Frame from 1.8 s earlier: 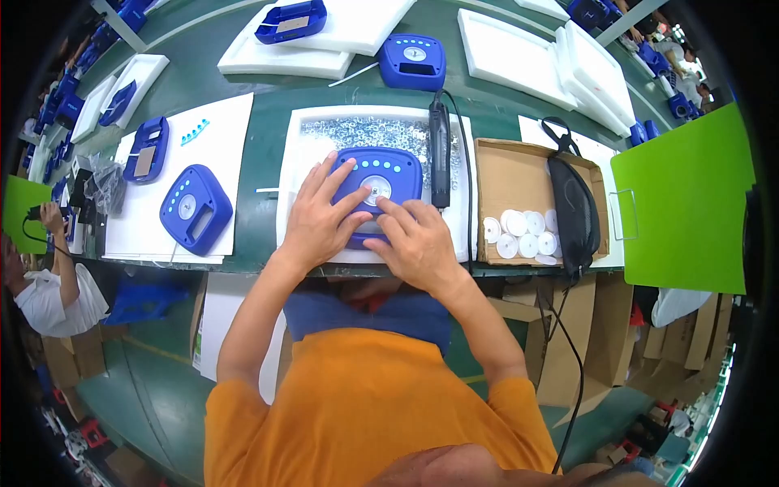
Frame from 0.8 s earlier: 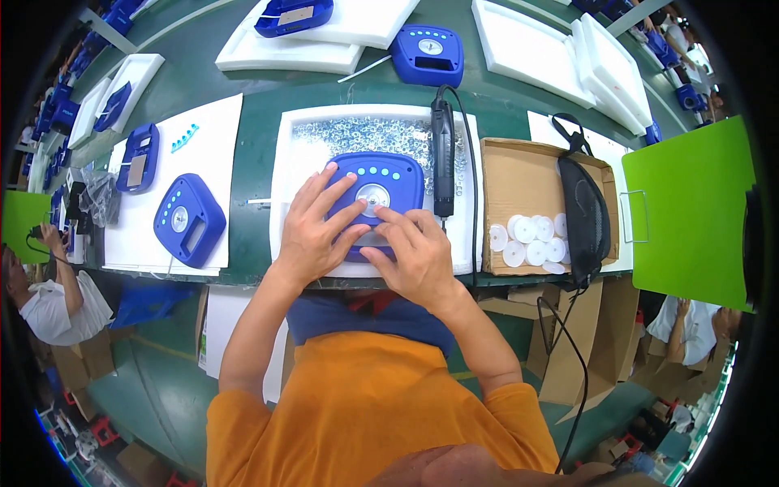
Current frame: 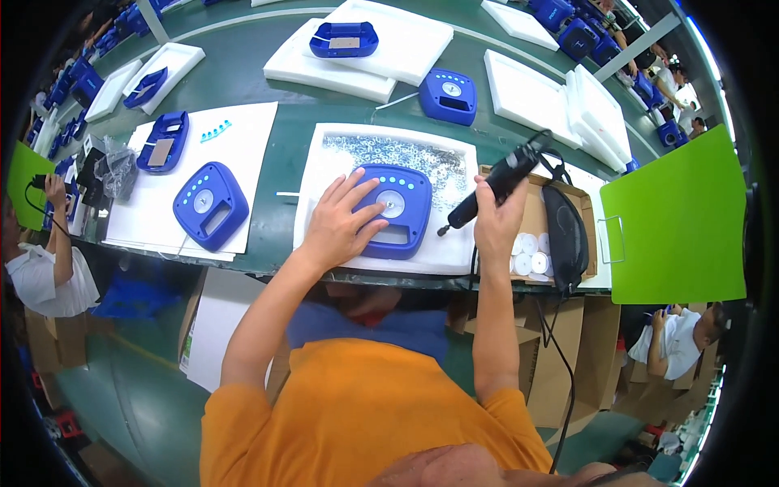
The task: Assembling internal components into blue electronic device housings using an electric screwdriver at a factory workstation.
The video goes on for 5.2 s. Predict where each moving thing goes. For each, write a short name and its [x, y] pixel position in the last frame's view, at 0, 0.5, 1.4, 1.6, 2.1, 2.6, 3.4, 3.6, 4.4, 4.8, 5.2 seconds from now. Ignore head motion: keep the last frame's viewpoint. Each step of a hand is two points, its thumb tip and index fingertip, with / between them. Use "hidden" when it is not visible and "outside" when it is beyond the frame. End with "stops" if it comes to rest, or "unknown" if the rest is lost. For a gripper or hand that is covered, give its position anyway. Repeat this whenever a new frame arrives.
blue device housing: [391, 209] [387, 209] [379, 211] [378, 211] [385, 211] [393, 211] [315, 77] [302, 50] [365, 64] stops
black electric screwdriver: [499, 180] [506, 199] [419, 152] [420, 149] [470, 152] [510, 191] [503, 199] stops
blue device housing: [344, 40] [344, 40] [344, 40] [344, 40] [344, 40] [344, 40] [344, 40] [344, 40] [432, 54] [393, 195] [389, 215]
left hand: [383, 223]/[381, 207] [384, 221]/[384, 207] [387, 221]/[386, 207] [384, 220]/[385, 206] [378, 220]/[379, 207] [376, 224]/[377, 212] [298, 114]/[290, 106] [295, 77]/[288, 68] [393, 49]/[390, 49] [326, 156]/[320, 179] [309, 158]/[341, 176]
right hand: [484, 181]/[500, 167] [515, 169]/[520, 162] [384, 144]/[400, 140] [380, 144]/[399, 141] [451, 125]/[453, 118] [499, 178]/[519, 180] [442, 197]/[446, 194] [436, 197]/[440, 195] [437, 200]/[441, 198] [419, 219]/[438, 189] [429, 221]/[433, 203]

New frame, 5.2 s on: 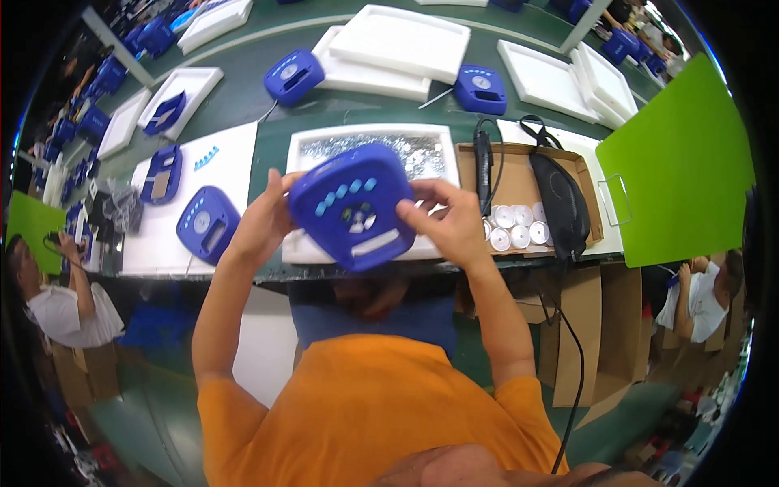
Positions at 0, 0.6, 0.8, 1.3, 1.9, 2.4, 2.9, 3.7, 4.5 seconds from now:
blue device housing: [354, 207] [375, 204] stops
white plastic disc: hidden hidden hidden hidden [509, 220] [509, 215] [514, 211] [376, 197] [378, 195]
left hand: [277, 169]/[315, 180] [305, 180]/[304, 177] [315, 167]/[315, 163] [308, 158]/[307, 157] [310, 155]/[310, 153] [315, 177]/[314, 176] [324, 194]/[323, 190] [334, 194]/[331, 192] [332, 195]/[331, 192]
right hand: [401, 207]/[406, 189] [407, 197]/[420, 205] [419, 191]/[430, 200] [519, 183]/[522, 184] [503, 221]/[510, 218] [505, 216]/[507, 211] [518, 204]/[520, 203] [383, 186]/[387, 184] [383, 182]/[387, 181]

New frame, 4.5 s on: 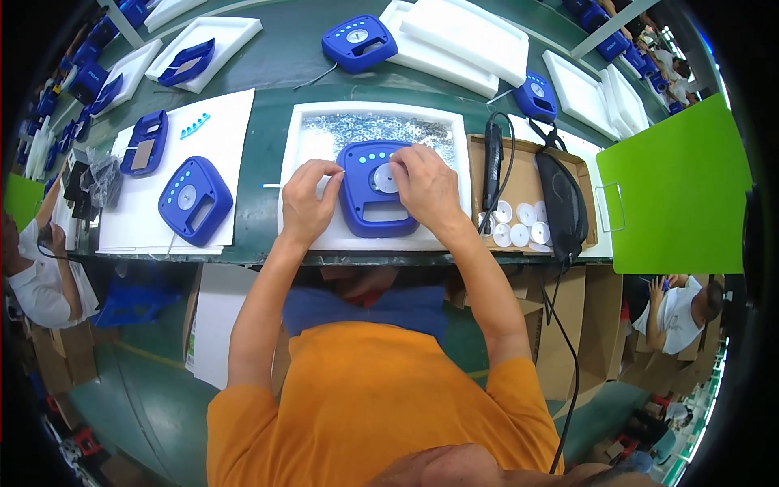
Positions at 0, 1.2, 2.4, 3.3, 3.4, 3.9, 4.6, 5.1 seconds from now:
left hand: [337, 174]/[336, 170] [339, 174]/[336, 172] [381, 175]/[382, 171] [370, 187]/[380, 180] [369, 186]/[380, 180] [352, 194]/[376, 188] [352, 199]/[373, 186] [352, 202]/[374, 188]
right hand: [393, 165]/[397, 164] [449, 152]/[450, 148] [405, 181]/[405, 172] [407, 191]/[408, 186] [406, 191]/[407, 186] [396, 196]/[394, 181] [389, 200]/[393, 181] [381, 216]/[387, 192]

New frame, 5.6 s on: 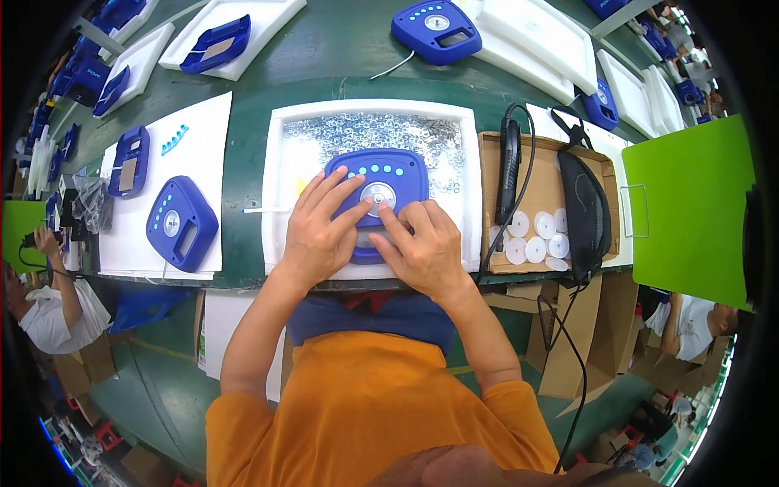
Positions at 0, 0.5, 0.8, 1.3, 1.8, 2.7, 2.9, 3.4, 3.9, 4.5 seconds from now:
black electric screwdriver: [509, 172] [509, 172] [509, 172] [509, 172] [509, 172] [509, 165] [558, 167] [502, 173] [417, 149] [407, 139]
blue device housing: [377, 203] [377, 205] [377, 207] [378, 208] [379, 208] [375, 212] stops
right hand: [378, 236]/[383, 210] [378, 233]/[384, 209] [380, 230]/[382, 208] [380, 229]/[383, 207] [380, 230]/[383, 207] [496, 169]/[522, 161] [551, 147]/[559, 156] [475, 147]/[485, 131] [359, 151]/[383, 132] [348, 152]/[370, 138]

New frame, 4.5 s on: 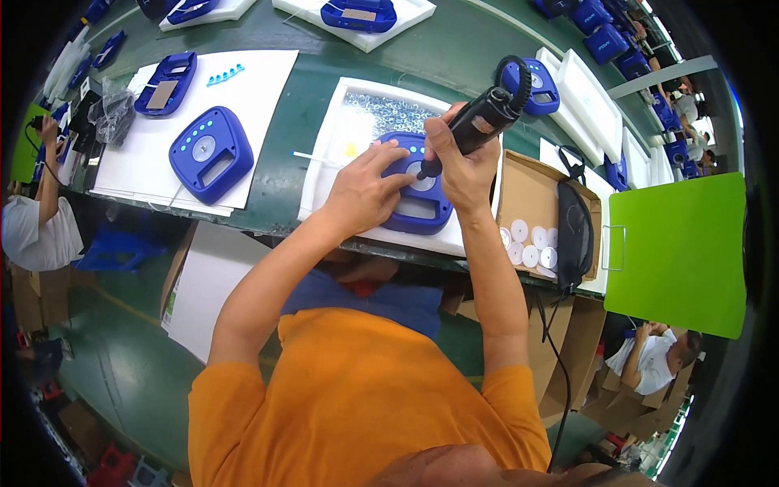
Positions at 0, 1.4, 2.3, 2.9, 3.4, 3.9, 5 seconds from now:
black electric screwdriver: [472, 128] [520, 170] [525, 184] stops
blue device housing: [416, 183] [457, 191] [554, 92] stops
blue device housing: [358, 15] [358, 15] [385, 17] [402, 36] [410, 175] [413, 178] [413, 182]
white plastic disc: [420, 175] [465, 185] [560, 88] stops
left hand: [391, 189]/[411, 179] [386, 225]/[388, 211] [393, 36]/[396, 13] [384, 27]/[380, 27] [381, 119]/[386, 132] [352, 138]/[344, 134] [365, 109]/[359, 107]
right hand: [425, 123]/[440, 120] [502, 164]/[517, 162] [465, 183]/[470, 183] [469, 182]/[475, 180] [449, 182]/[459, 157] [444, 176]/[444, 180] [510, 234]/[521, 227]

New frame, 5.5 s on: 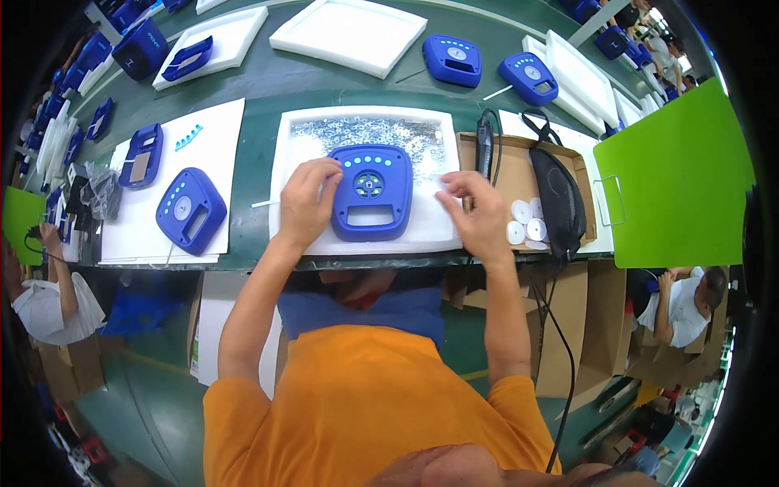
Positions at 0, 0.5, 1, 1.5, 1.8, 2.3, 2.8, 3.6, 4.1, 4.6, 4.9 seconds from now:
white plastic disc: [446, 185] [367, 183] stops
left hand: [335, 175]/[334, 170] [345, 186]/[345, 180] [346, 185]/[345, 179] [347, 185]/[345, 181] [347, 183]/[346, 178] [341, 174]/[343, 168] [361, 188]/[367, 181] [340, 201]/[360, 193] [338, 196]/[358, 188] [334, 193]/[359, 182] [337, 200]/[359, 188]
right hand: [439, 193]/[449, 190] [371, 201]/[376, 192] [435, 154]/[438, 149] [434, 150]/[439, 149] [397, 169]/[401, 168] [379, 194]/[380, 189] [401, 192]/[401, 188] [373, 213]/[375, 196] [372, 214]/[382, 198] [370, 222]/[389, 215] [369, 215]/[384, 199]

